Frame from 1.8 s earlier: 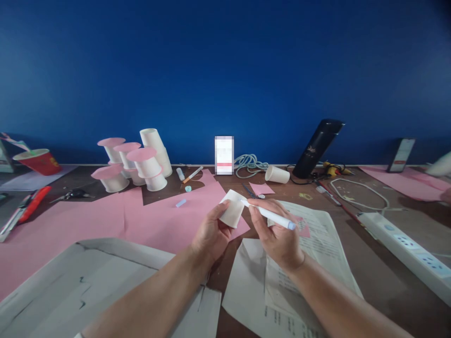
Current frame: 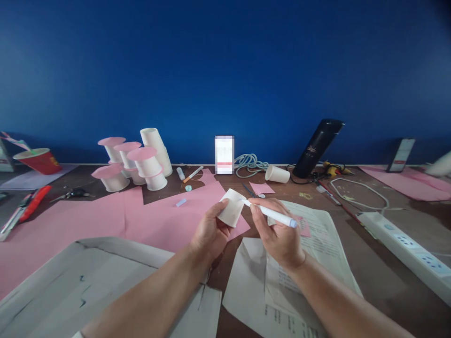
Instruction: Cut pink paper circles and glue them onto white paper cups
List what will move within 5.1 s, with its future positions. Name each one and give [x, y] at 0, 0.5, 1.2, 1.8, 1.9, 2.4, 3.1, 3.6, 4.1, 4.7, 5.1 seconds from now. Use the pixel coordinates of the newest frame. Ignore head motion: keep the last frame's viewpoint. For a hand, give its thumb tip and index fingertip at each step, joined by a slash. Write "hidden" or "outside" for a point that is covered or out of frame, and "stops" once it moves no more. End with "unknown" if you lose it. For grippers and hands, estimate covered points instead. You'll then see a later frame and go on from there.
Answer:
white marker with pale blue end: [272, 214] [272, 213] [262, 201] [263, 205] [269, 205] [272, 213] [268, 213] [266, 216] [265, 216] stops
left hand: [227, 200]/[227, 199] [227, 200]/[227, 199] [228, 200]/[231, 199] [235, 203]/[236, 199] [234, 203]/[234, 199] [237, 205]/[239, 196] [238, 205]/[240, 201] [234, 203]/[241, 200] [233, 204]/[239, 200] [233, 203]/[236, 202] [232, 203]/[236, 202]
right hand: [255, 209]/[251, 202] [255, 208]/[250, 201] [246, 206]/[251, 190] [247, 203]/[252, 190] [258, 198]/[257, 186] [257, 208]/[252, 198] [254, 207]/[248, 199] [252, 210]/[246, 201] [252, 210]/[245, 203] [249, 213]/[243, 205] [248, 214]/[242, 205]

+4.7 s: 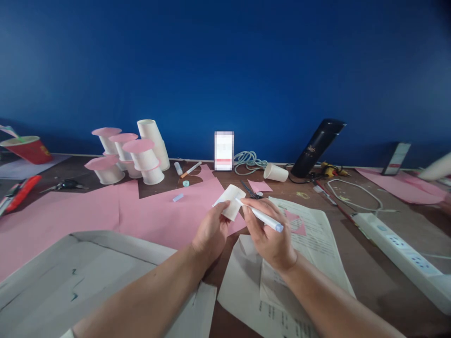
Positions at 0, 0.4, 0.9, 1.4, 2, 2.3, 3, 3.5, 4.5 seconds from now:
white marker with pale blue end: [261, 216] [261, 216] [271, 211] [268, 211] [265, 213] [264, 213] stops
right hand: [248, 210]/[242, 201] [246, 211]/[241, 202] [256, 204]/[252, 195] [254, 205]/[249, 197] [250, 207]/[245, 199] [249, 208]/[244, 201] stops

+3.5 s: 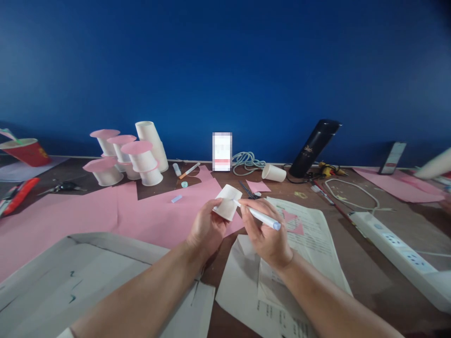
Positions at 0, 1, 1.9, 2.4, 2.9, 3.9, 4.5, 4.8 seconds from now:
white marker with pale blue end: [259, 215] [260, 216] [260, 216] [268, 212] [266, 211] [261, 215] [248, 169] [226, 163]
right hand: [246, 211]/[240, 203] [244, 211]/[239, 203] [245, 211]/[239, 205] [253, 205]/[247, 197] [251, 206]/[245, 199] [246, 210]/[240, 204] [242, 170]/[236, 158] [229, 170]/[217, 159]

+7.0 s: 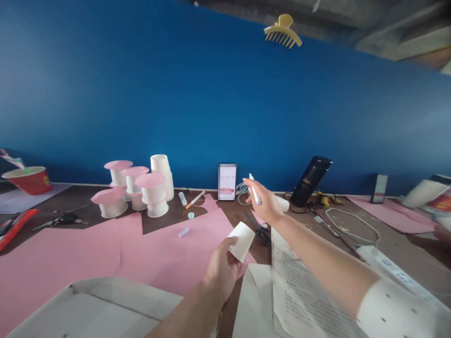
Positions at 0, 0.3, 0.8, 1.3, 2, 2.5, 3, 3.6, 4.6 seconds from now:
white paper cup: [241, 241] [241, 241] [238, 239] [242, 237] [247, 235] [250, 238] [249, 238] stops
white marker with pale blue end: [254, 190] [281, 211] [288, 248] [287, 251] [295, 246] [291, 246] stops
right hand: [251, 192]/[244, 180] [271, 207]/[269, 188] [273, 241]/[271, 225] [270, 244]/[268, 234] [276, 239]/[273, 231] [274, 241]/[270, 235] [272, 240]/[268, 235] stops

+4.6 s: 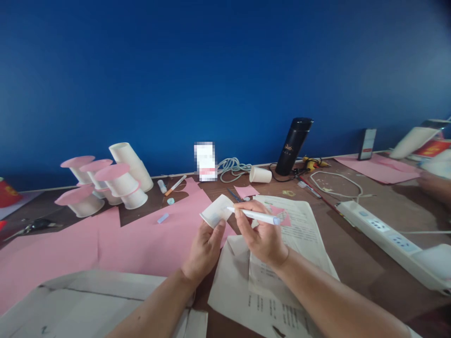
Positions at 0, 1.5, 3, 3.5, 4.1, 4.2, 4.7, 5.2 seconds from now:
white marker with pale blue end: [255, 215] [255, 205] [250, 221] [249, 222] [247, 225] [248, 226] [253, 224] [252, 220]
left hand: [225, 219]/[230, 210] [239, 234]/[245, 224] [212, 212]/[218, 208] [213, 212]/[220, 207] [212, 213]/[218, 210] stops
right hand: [238, 213]/[234, 209] [241, 198]/[237, 200] [236, 215]/[231, 212] [235, 216]/[230, 213] [233, 219]/[228, 217] [233, 219]/[228, 217] [237, 217]/[232, 213] [237, 214]/[232, 211]

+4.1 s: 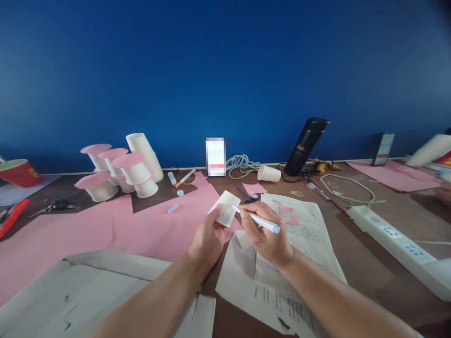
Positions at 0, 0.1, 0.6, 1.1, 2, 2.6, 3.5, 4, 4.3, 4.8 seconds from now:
white marker with pale blue end: [259, 220] [259, 221] [264, 219] [263, 215] [259, 218] [261, 219] [251, 205] [264, 210] [262, 219] [258, 219]
left hand: [223, 207]/[228, 204] [223, 206]/[228, 204] [219, 205]/[224, 203] [220, 206]/[225, 202] [222, 206]/[227, 205] [219, 205]/[224, 203] [235, 212]/[236, 200] [222, 205]/[221, 200] stops
right hand: [245, 213]/[240, 211] [244, 213]/[239, 211] [248, 211]/[244, 207] [248, 208]/[244, 206] [246, 211]/[241, 210] [247, 212]/[242, 205] [234, 216]/[241, 189] [253, 205]/[249, 188] [248, 214]/[242, 206] [245, 215]/[240, 208]

